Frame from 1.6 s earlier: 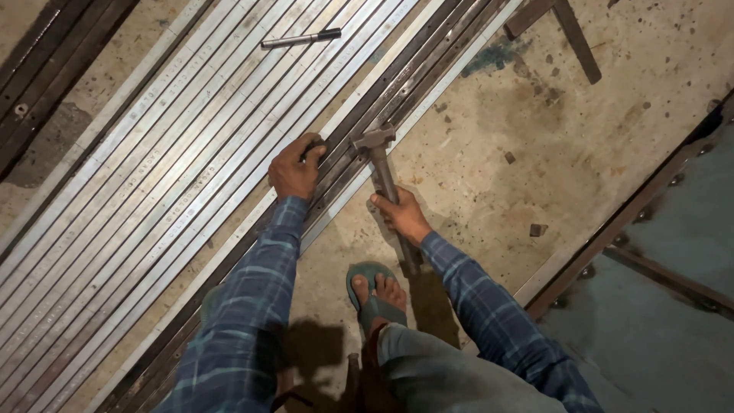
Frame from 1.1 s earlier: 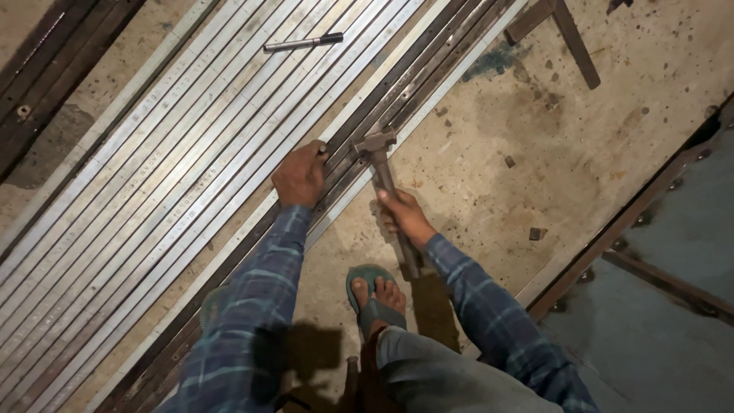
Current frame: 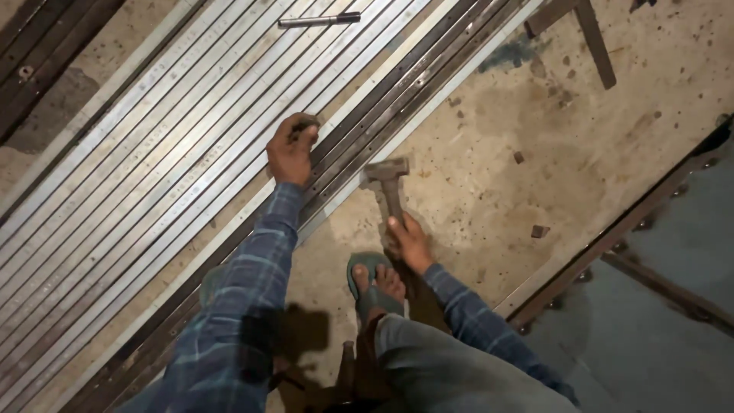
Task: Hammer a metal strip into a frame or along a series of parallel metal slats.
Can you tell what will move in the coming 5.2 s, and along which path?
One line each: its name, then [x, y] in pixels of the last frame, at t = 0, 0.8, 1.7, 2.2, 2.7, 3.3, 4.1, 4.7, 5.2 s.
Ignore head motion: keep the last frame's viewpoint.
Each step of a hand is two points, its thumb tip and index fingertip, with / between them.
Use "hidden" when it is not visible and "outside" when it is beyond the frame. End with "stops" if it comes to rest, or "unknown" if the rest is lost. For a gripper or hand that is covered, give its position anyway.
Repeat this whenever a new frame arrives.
short steel sledge hammer: [391, 197] [398, 196] [400, 194] [429, 188] [403, 210] [401, 212] [402, 198] [405, 117] [411, 194]
small metal punch: [303, 130] [342, 131] [351, 128] [356, 133] [323, 140] [336, 138] [352, 122] [354, 129] [344, 128]
left hand: [312, 127]/[308, 119] [354, 135]/[350, 123] [353, 131]/[352, 119] [346, 141]/[356, 127] [329, 139]/[327, 131] [350, 134]/[343, 123] [353, 130]/[349, 118] [349, 132]/[347, 120] [350, 135]/[347, 123]
right hand: [392, 218]/[391, 224] [402, 211]/[398, 223] [405, 209]/[401, 222] [408, 202]/[413, 189] [403, 229]/[399, 237] [404, 228]/[399, 240] [412, 221]/[409, 228] [410, 151]/[424, 157] [414, 214]/[408, 224]

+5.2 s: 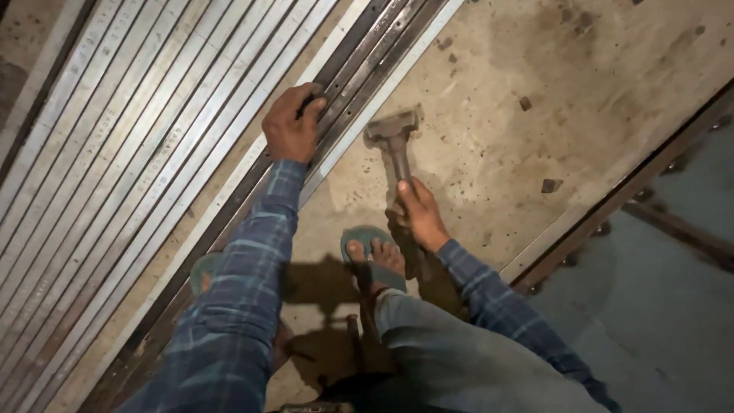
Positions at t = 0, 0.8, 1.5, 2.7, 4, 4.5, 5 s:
short steel sledge hammer: [399, 161] [400, 162] [400, 124] [394, 191] stops
small metal punch: [312, 95] [325, 95] [324, 93] [317, 115] stops
left hand: [320, 102]/[315, 89] [324, 100]/[321, 86] [323, 105]/[325, 92] [330, 114]/[324, 100] stops
right hand: [404, 183]/[399, 193] [406, 182]/[403, 195] [395, 159]/[407, 158] [395, 209]/[393, 221] stops

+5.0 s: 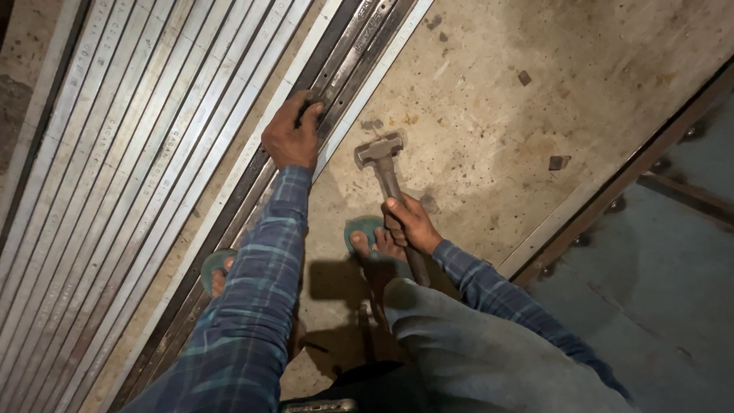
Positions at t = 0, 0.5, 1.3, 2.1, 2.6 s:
short steel sledge hammer: [388, 180] [384, 157] [380, 194] [381, 194] [382, 186]
small metal punch: [305, 108] [320, 105] [285, 122] [301, 129] [290, 149]
left hand: [318, 104]/[307, 90] [316, 113]/[312, 95] [294, 121]/[285, 108] [319, 125]/[311, 113] [305, 140]/[296, 132]
right hand: [390, 198]/[389, 211] [391, 185]/[397, 185] [385, 213]/[384, 217] [386, 212]/[385, 215] [387, 206]/[389, 218]

